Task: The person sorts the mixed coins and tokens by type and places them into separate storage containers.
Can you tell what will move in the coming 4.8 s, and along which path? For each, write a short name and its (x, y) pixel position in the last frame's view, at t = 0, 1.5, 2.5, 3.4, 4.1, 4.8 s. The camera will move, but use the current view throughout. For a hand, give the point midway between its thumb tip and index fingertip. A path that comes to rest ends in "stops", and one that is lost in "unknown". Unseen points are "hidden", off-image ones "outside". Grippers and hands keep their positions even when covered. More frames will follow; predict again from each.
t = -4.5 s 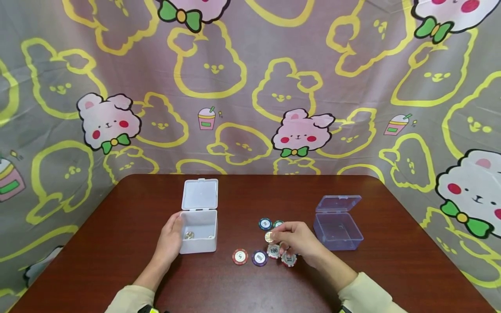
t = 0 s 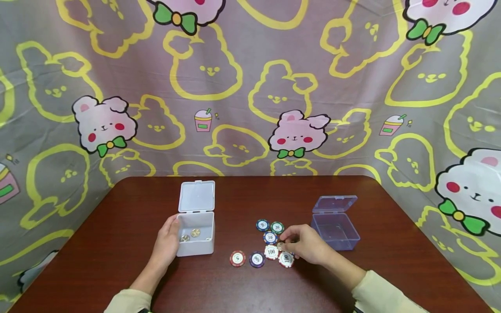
pale metal coin: (281, 246) (280, 245) (281, 244) (280, 242) (267, 238) (230, 233)
right hand: (281, 246) (281, 245) (281, 245) (280, 244) (267, 241) (231, 232)

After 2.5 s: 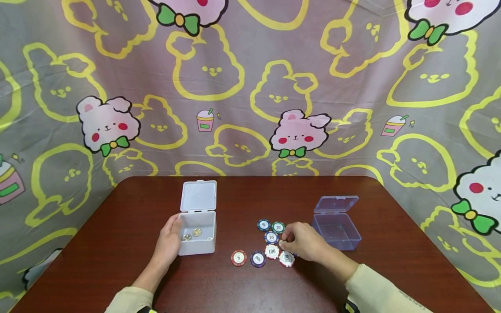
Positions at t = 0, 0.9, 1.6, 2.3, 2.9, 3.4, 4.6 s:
pale metal coin: (282, 243) (281, 241) (268, 237) (232, 232) (210, 228) (199, 231) hidden
right hand: (282, 245) (281, 244) (268, 240) (233, 231) (210, 228) (200, 226) (303, 223)

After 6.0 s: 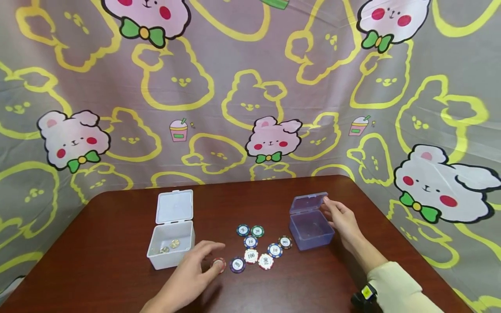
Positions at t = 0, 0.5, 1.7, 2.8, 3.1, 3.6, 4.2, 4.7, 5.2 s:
red poker chip: (218, 264) (218, 264) (219, 264) (218, 264) (218, 266) (230, 259) (265, 244) (292, 229) (300, 228)
left hand: (223, 255) (224, 257) (222, 261) (222, 264) (222, 264) (231, 255) (265, 239) (290, 224) (299, 220)
right hand: (325, 200) (318, 200) (311, 210) stops

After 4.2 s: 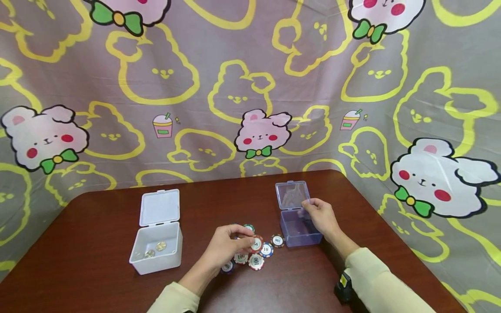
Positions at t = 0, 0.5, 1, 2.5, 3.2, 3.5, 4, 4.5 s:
red poker chip: (255, 243) (283, 227) (291, 225) (295, 235) stops
left hand: (255, 239) (281, 222) (290, 218) (247, 246) (235, 261) (232, 265) (228, 269) (226, 270)

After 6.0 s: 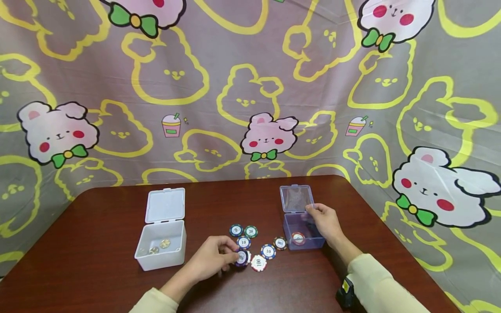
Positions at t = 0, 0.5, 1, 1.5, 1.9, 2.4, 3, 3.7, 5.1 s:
dark purple poker chip: (241, 257) (263, 244) (281, 234) (297, 227) (297, 241) stops
left hand: (239, 256) (260, 243) (279, 234) (293, 228) (297, 229) (284, 235) (247, 223) (237, 227) (235, 232)

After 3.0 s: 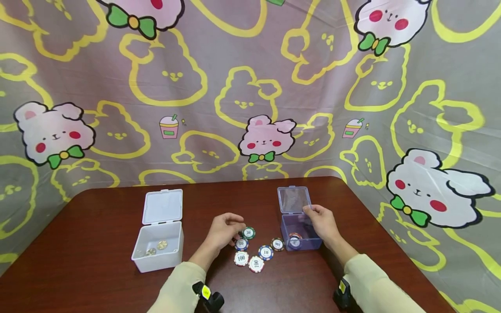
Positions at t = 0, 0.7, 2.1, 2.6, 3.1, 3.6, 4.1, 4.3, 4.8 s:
teal poker chip: (234, 231) (235, 231) (235, 230) (235, 231) (237, 230) (261, 232) (281, 234) (286, 231) (291, 228)
left hand: (244, 224) (235, 229) (233, 233) (233, 230) (237, 227) (259, 229) (279, 230) (285, 227) (288, 223)

